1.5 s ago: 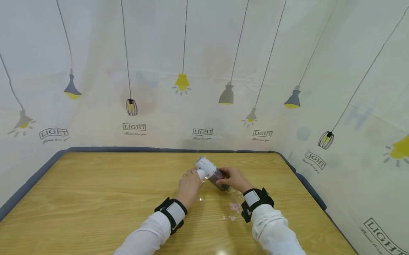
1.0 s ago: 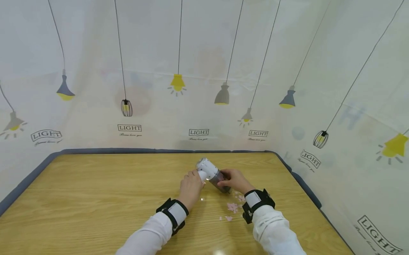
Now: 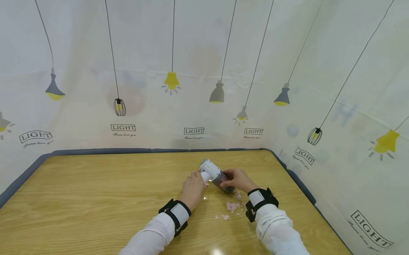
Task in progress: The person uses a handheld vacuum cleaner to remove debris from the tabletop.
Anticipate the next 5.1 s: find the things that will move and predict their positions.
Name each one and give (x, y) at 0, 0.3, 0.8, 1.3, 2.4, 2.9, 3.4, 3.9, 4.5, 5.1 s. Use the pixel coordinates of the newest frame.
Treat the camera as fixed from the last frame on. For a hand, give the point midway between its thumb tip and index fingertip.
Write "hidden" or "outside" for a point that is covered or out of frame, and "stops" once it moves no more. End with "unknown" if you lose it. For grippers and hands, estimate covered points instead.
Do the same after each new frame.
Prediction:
white handheld vacuum cleaner: (216, 175) (216, 176) (213, 177) (211, 178) (213, 181) (211, 184) (211, 189) (210, 195) (211, 197) (216, 196)
left hand: (203, 178) (203, 178) (200, 178) (199, 178) (200, 179) (198, 181) (198, 186) (196, 190) (197, 192) (202, 192)
right hand: (220, 176) (221, 177) (218, 180) (216, 181) (217, 184) (216, 187) (215, 193) (212, 200) (213, 202) (218, 200)

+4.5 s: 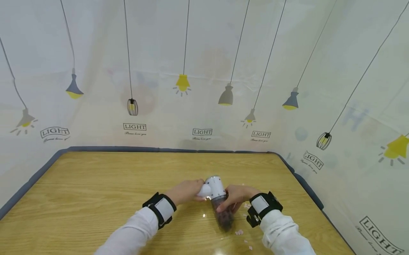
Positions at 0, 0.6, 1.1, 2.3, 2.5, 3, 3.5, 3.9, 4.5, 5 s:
white handheld vacuum cleaner: (218, 196) (223, 196) (227, 198) (233, 201) (233, 201) (232, 194) (225, 185) (223, 182) (225, 181) (229, 182)
left hand: (205, 191) (209, 192) (212, 194) (219, 196) (219, 197) (217, 193) (211, 186) (210, 184) (212, 183) (215, 184)
right hand: (220, 201) (225, 200) (229, 203) (235, 208) (236, 209) (234, 200) (228, 187) (227, 184) (228, 182) (232, 184)

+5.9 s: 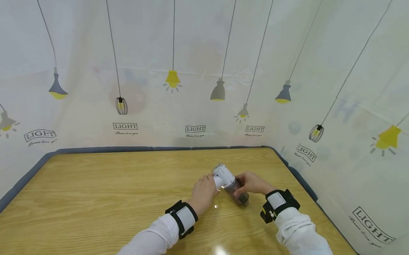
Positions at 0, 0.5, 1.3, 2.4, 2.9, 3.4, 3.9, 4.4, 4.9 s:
white handheld vacuum cleaner: (229, 181) (230, 180) (231, 175) (218, 168) (215, 167) (212, 166) (218, 167) (221, 166) (224, 168)
left hand: (215, 183) (216, 181) (220, 177) (208, 170) (205, 169) (202, 168) (208, 168) (211, 167) (213, 169)
right hand: (232, 184) (232, 181) (233, 175) (221, 167) (219, 166) unknown

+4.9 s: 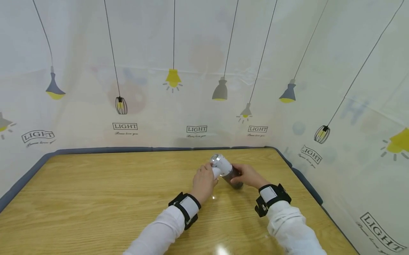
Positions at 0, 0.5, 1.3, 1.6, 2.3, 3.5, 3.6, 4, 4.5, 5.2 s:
white handheld vacuum cleaner: (226, 170) (231, 181) (241, 198) (243, 200) (242, 200) (209, 173) (208, 173) (189, 166) (162, 166) (109, 174)
left hand: (215, 171) (217, 181) (225, 195) (227, 197) (226, 197) (198, 176) (197, 175) (179, 170) (154, 173) (108, 184)
right hand: (229, 170) (235, 184) (245, 202) (247, 205) (246, 206) (216, 172) (215, 171) (225, 161) (228, 160) (222, 164)

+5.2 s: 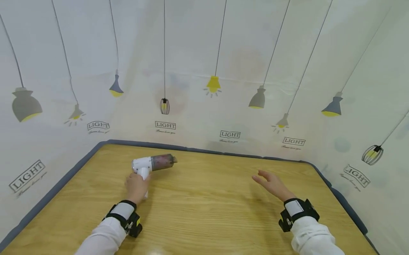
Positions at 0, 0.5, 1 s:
white handheld vacuum cleaner: (150, 166) (137, 169) (137, 170)
left hand: (148, 175) (138, 177) (139, 178)

